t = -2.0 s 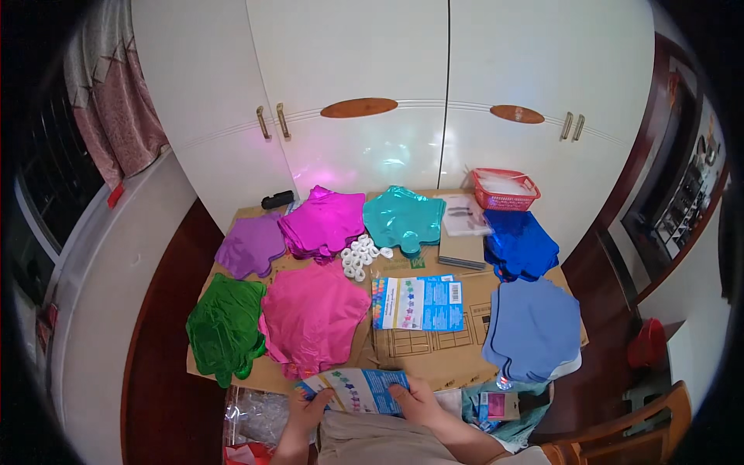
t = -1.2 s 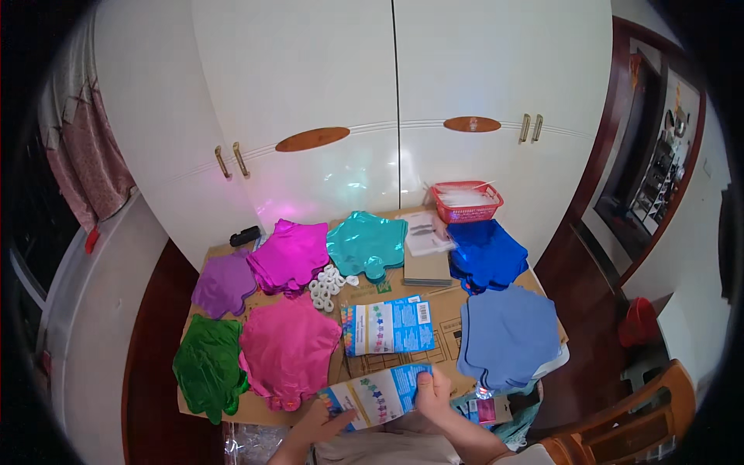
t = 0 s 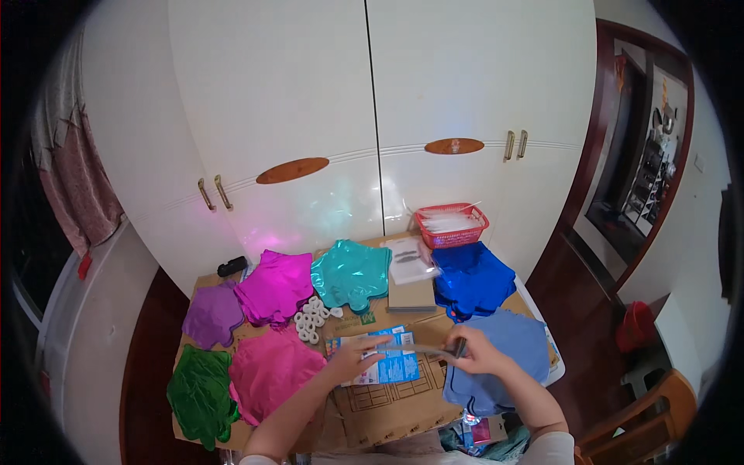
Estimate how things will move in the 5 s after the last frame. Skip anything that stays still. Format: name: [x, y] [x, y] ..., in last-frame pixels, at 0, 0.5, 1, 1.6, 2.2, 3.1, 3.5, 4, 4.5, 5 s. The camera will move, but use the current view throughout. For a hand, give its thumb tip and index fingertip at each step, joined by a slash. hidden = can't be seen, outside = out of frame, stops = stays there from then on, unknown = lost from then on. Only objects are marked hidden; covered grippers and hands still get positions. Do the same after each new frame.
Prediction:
blue printed packaging card: [416, 348] [428, 333] [414, 312] [409, 313] hidden hidden hidden hidden hidden hidden
blue printed packaging card: [381, 362] [381, 362] [381, 362] [381, 362] [374, 354] [377, 382] [378, 385] [378, 385] [378, 390] [372, 398]
left hand: [377, 354]/[384, 339] [395, 306]/[391, 306] [396, 288]/[398, 285] [387, 311]/[387, 307] [339, 372]/[332, 359] [339, 391]/[337, 380] [344, 392]/[341, 382] [343, 387]/[337, 375] [345, 395]/[339, 383] [347, 406]/[350, 400]
right hand: [445, 361]/[445, 341] [430, 361]/[431, 356] [401, 338]/[401, 332] [405, 330]/[405, 318] [408, 351]/[409, 338] [421, 383]/[431, 357] [416, 398]/[430, 369] [421, 393]/[433, 370] [414, 388]/[414, 374] [414, 391]/[421, 381]

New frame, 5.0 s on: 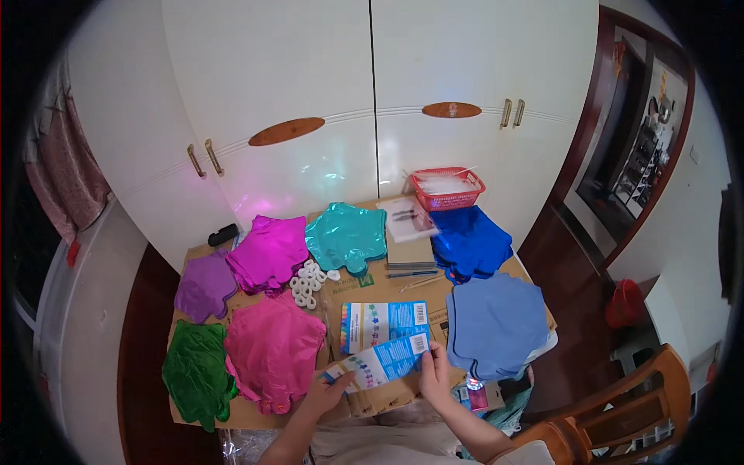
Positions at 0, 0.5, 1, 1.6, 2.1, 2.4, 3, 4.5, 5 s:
blue printed packaging card: [378, 363] [365, 381] [346, 400] [317, 426] [242, 442] [233, 454] [235, 457] [379, 338] [422, 304]
left hand: [351, 373]/[353, 367] [348, 382]/[349, 375] [370, 412]/[362, 403] [323, 405]/[313, 398] [234, 457]/[233, 449] [230, 463]/[226, 459] outside/[223, 460] [333, 358]/[336, 346] [386, 281]/[389, 266]
right hand: [418, 355]/[426, 344] [393, 382]/[389, 378] [375, 406]/[373, 393] [350, 410]/[344, 396] [256, 429]/[258, 426] [240, 449]/[242, 443] [245, 447]/[244, 442] [401, 335]/[396, 327] [443, 327]/[436, 319]

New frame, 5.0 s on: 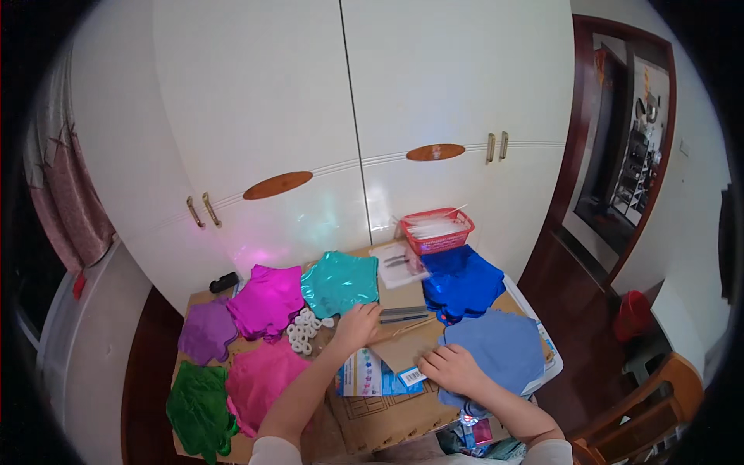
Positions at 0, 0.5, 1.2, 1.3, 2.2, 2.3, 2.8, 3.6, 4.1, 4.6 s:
blue printed packaging card: [409, 349] [410, 339] [398, 325] [397, 322] hidden hidden hidden hidden hidden hidden
blue printed packaging card: [374, 373] [374, 373] [374, 373] [374, 373] [374, 376] [369, 376] [361, 410] [351, 414] [356, 417] [348, 428]
left hand: [378, 326]/[380, 312] [385, 311]/[382, 308] [386, 316]/[383, 313] [385, 316]/[383, 314] [337, 384]/[329, 368] [334, 384]/[327, 369] [345, 417]/[346, 410] [334, 429]/[335, 421] [336, 433]/[336, 421] [339, 437]/[339, 429]
right hand: [432, 369]/[424, 362] [423, 356]/[417, 348] [404, 340]/[404, 330] [408, 335]/[409, 330] [401, 378]/[398, 360] [402, 379]/[400, 361] [382, 403]/[400, 378] [387, 402]/[391, 379] [390, 420]/[402, 391] [366, 423]/[381, 386]

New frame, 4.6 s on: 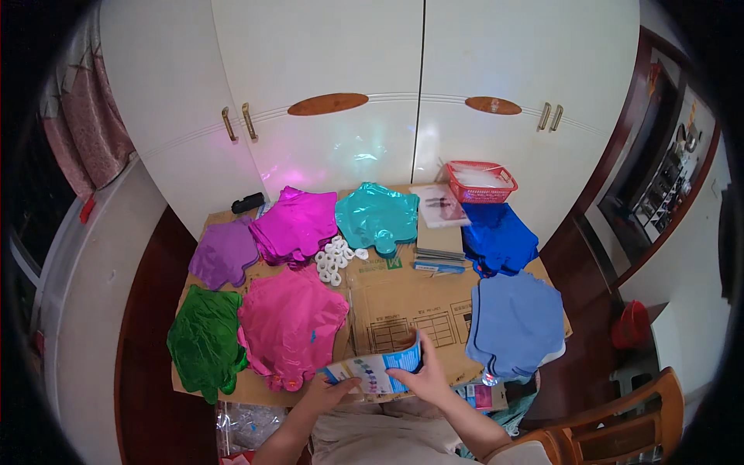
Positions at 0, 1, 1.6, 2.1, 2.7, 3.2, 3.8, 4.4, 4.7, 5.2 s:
blue printed packaging card: [373, 372] [373, 379] [380, 378] [386, 379] [381, 350] [383, 349] [388, 338] [402, 373] [399, 372] [378, 381]
blue printed packaging card: hidden hidden hidden hidden hidden hidden [386, 319] [354, 313] stops
left hand: [358, 381]/[359, 372] [358, 388]/[357, 378] [388, 372]/[389, 359] [386, 383]/[385, 367] [359, 357]/[351, 351] [362, 357]/[355, 348] [368, 338]/[368, 319] [406, 369]/[408, 351] [408, 371]/[409, 361] [399, 367]/[399, 359]
right hand: [391, 368]/[413, 329] [412, 365]/[404, 363] [388, 371]/[386, 358] [400, 380]/[397, 369] [412, 352]/[420, 328] [412, 351]/[424, 326] [412, 342]/[427, 321] [408, 373]/[403, 357] [408, 373]/[402, 360] [418, 374]/[414, 363]

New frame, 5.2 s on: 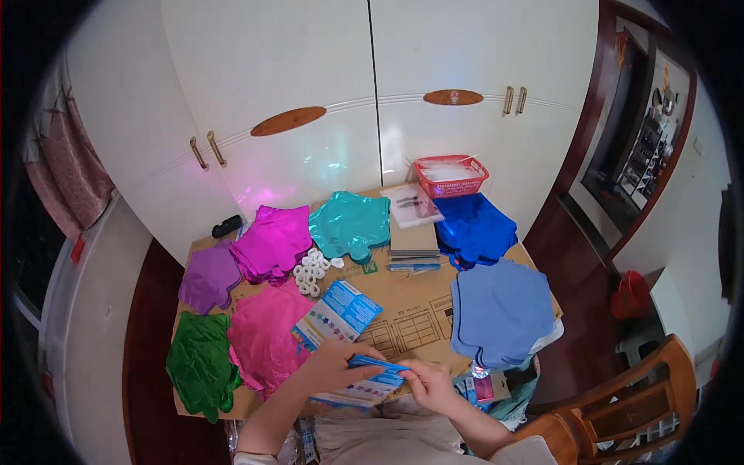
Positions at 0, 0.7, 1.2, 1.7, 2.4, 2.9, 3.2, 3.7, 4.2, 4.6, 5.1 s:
blue printed packaging card: [363, 385] [385, 382] [408, 314] [409, 331] [392, 373] [330, 412] [278, 438] [259, 463] outside outside outside
left hand: [378, 369]/[378, 361] [381, 380]/[382, 373] [390, 364]/[398, 347] [397, 373]/[402, 361] [371, 412]/[368, 412] [305, 451]/[307, 448] [260, 458]/[262, 445] outside outside outside outside
right hand: [400, 374]/[395, 363] [408, 379]/[400, 369] [428, 355]/[416, 339] [420, 378]/[415, 360] [414, 336]/[415, 323] [367, 386]/[358, 382] [303, 414]/[295, 407] [280, 446]/[279, 441] [276, 458]/[277, 453] [244, 452]/[243, 446] [231, 448]/[228, 447]

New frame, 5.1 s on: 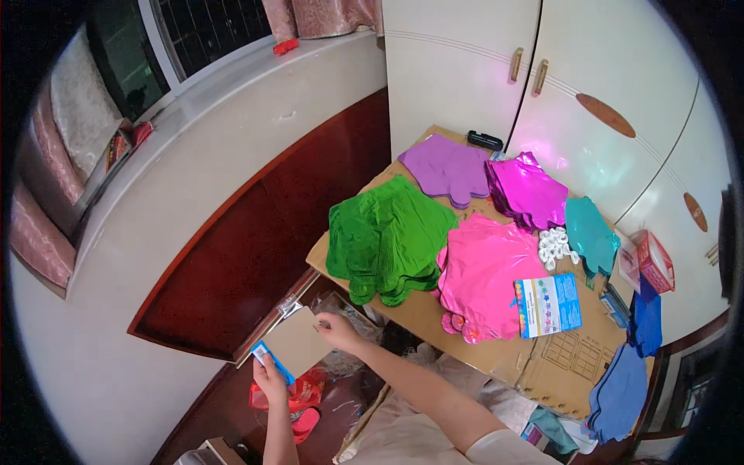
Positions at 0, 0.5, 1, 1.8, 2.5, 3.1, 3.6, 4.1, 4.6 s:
blue printed packaging card: [293, 346] [309, 349] [461, 362] [601, 343] [613, 302] [618, 312] stops
blue printed packaging card: [548, 305] [548, 305] [548, 305] [548, 305] [548, 305] [553, 307] [559, 315] [555, 348] [542, 348]
left hand: [266, 355]/[271, 350] [275, 352]/[279, 345] [419, 343]/[421, 340] [570, 349]/[579, 344] [594, 308]/[601, 301] [550, 304]/[560, 270] [545, 314]/[547, 297] [554, 342]/[555, 332] [575, 372]/[579, 363]
right hand: [318, 326]/[315, 322] [325, 344]/[320, 338] [476, 368]/[473, 353] [612, 326]/[621, 313] [623, 312]/[624, 311] [612, 325]/[620, 313] [576, 327]/[593, 301] [571, 357]/[567, 346] [553, 364]/[552, 360]

